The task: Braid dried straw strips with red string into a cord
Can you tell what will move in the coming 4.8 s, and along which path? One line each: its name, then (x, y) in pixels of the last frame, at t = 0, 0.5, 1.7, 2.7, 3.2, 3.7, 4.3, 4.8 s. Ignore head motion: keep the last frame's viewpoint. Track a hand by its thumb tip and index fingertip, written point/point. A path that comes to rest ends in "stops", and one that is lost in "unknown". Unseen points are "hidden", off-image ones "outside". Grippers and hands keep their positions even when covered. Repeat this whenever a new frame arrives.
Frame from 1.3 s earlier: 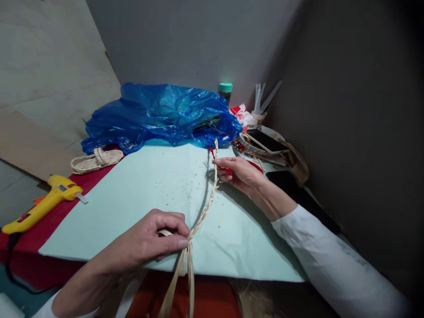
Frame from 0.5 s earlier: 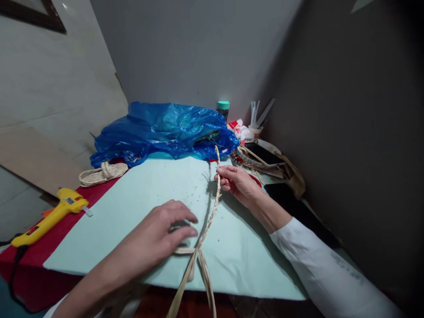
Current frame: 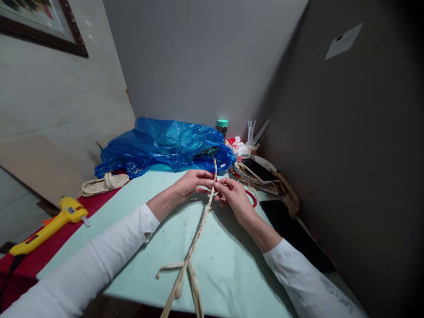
braided straw cord: (201, 226) (184, 208) (175, 240) (184, 227) (194, 220) (192, 223) (196, 225) (198, 220)
left hand: (218, 184)/(217, 181) (211, 179)/(211, 176) (208, 179)/(211, 176) (208, 179)/(207, 180) (207, 182)/(209, 179) (208, 182)/(207, 181) (207, 186)/(209, 183) (212, 189)/(215, 183)
right hand: (213, 183)/(214, 188) (213, 174)/(213, 183) (201, 176)/(207, 173) (209, 183)/(210, 177) unknown

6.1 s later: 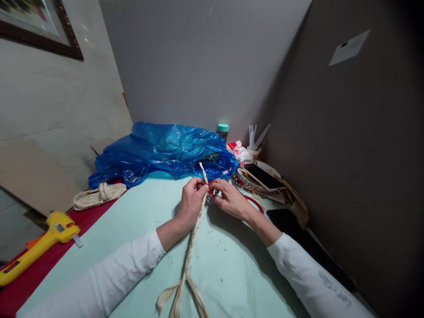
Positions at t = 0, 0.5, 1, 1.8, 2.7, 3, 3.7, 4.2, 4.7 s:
braided straw cord: (195, 234) (195, 230) (193, 227) (197, 220) (202, 224) (193, 215) (189, 232) (188, 250) (188, 246)
left hand: (209, 187)/(208, 188) (208, 186)/(208, 189) (210, 182)/(208, 187) (206, 173)/(201, 178) (216, 202)/(214, 203) (207, 197)/(210, 194) (212, 199)/(208, 202) (214, 209)/(212, 214) (216, 211)/(213, 214)
right hand: (215, 194)/(210, 197) (214, 190)/(211, 190) (207, 201)/(204, 205) (204, 211)/(203, 219) (209, 203)/(208, 205) (207, 211)/(201, 211) (216, 185)/(215, 192) (210, 190)/(211, 188) (210, 197)/(212, 194)

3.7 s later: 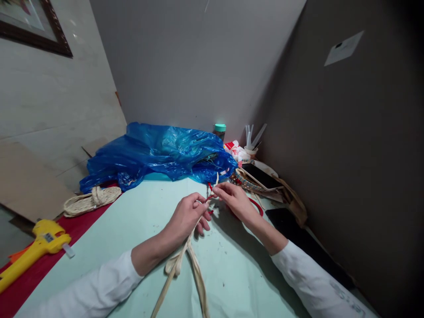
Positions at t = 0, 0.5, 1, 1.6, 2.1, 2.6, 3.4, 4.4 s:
braided straw cord: (189, 237) (188, 255) (188, 251) (190, 249) (203, 219) (203, 219) (201, 218) (202, 210)
left hand: (212, 201)/(208, 205) (214, 212)/(212, 216) (215, 213)/(213, 217) (211, 215)/(208, 216) (210, 203)/(207, 209) (210, 207)/(210, 211) (208, 210)/(206, 211) (208, 204)/(207, 204)
right hand: (215, 187)/(215, 194) (210, 192)/(210, 190) (210, 199)/(211, 196) (209, 191)/(210, 199) (199, 169)/(204, 178) (211, 171)/(211, 176) (208, 210)/(204, 214) (211, 215)/(205, 215)

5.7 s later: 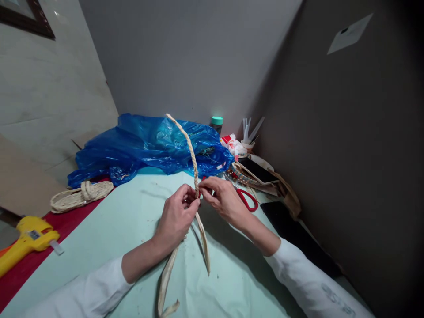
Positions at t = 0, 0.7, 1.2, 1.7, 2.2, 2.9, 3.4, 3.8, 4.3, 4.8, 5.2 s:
braided straw cord: (197, 190) (197, 208) (196, 210) (198, 211) (202, 208) (201, 202) (198, 202) (198, 204) (204, 214) (207, 211) (212, 214)
red string: (202, 181) (202, 190) (201, 190) (203, 191) (205, 191) (206, 184) (200, 190) (200, 189) (206, 195) (207, 194) (209, 197)
left hand: (201, 199)/(198, 202) (204, 206)/(199, 206) (203, 205)/(200, 208) (206, 204)/(201, 208) (206, 205)/(204, 204) (204, 204)/(199, 206) (202, 199)/(203, 199) (201, 200)/(203, 203) (213, 211)/(206, 214) (213, 213)/(207, 212) (214, 223)/(213, 213)
right hand: (204, 191)/(200, 196) (210, 194)/(209, 198) (199, 213)/(201, 221) (203, 214)/(204, 225) (208, 212)/(211, 222) (194, 196)/(203, 211) (199, 203)/(197, 196) (200, 203)/(195, 201) (212, 211)/(211, 218) (214, 210)/(213, 214) (211, 228)/(218, 233)

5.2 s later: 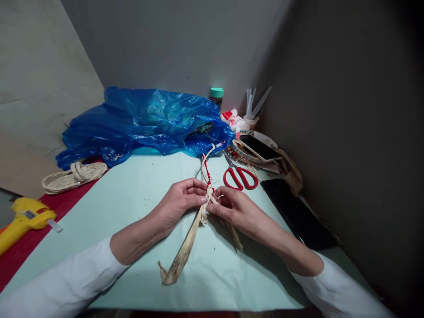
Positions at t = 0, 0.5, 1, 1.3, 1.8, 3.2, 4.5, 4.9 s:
wide dried straw strip: hidden hidden hidden hidden hidden hidden (247, 198) (247, 215)
left hand: (211, 200)/(209, 190) (208, 204)/(209, 198) (207, 202)/(202, 205) (204, 205)/(198, 222) (206, 218)/(206, 221) (210, 197)/(198, 205) (208, 197)/(201, 209) (207, 197)/(201, 208)
right hand: (208, 205)/(215, 209) (206, 199)/(216, 212) (205, 200)/(213, 217) (205, 198)/(211, 218) (206, 203)/(211, 217) (203, 204)/(199, 199) (253, 147)/(254, 151) (224, 161)/(227, 167)

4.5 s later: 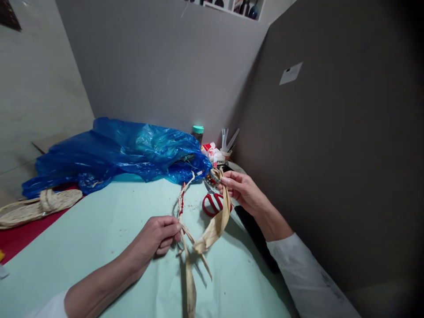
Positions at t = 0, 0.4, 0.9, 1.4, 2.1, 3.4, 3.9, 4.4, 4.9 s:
braided straw cord: (180, 217) (180, 219) (181, 225) (178, 228) (173, 230) (173, 230) (177, 223) (176, 218) (179, 222)
wide dried straw strip: (219, 223) (218, 239) (197, 246) (188, 250) (181, 250) (184, 251) (189, 253) (184, 281) (183, 290)
left hand: (186, 223)/(178, 236) (184, 223)/(179, 235) (186, 226)/(182, 217) (185, 226)/(181, 232) (185, 227)/(186, 227) (185, 227)/(182, 229) (186, 229)/(185, 232) (182, 217)/(184, 232) (182, 221)/(185, 208)
right hand: (221, 179)/(223, 181) (199, 190)/(203, 195) (188, 196)/(191, 201) (177, 204)/(183, 210) (175, 230)/(185, 229) unknown

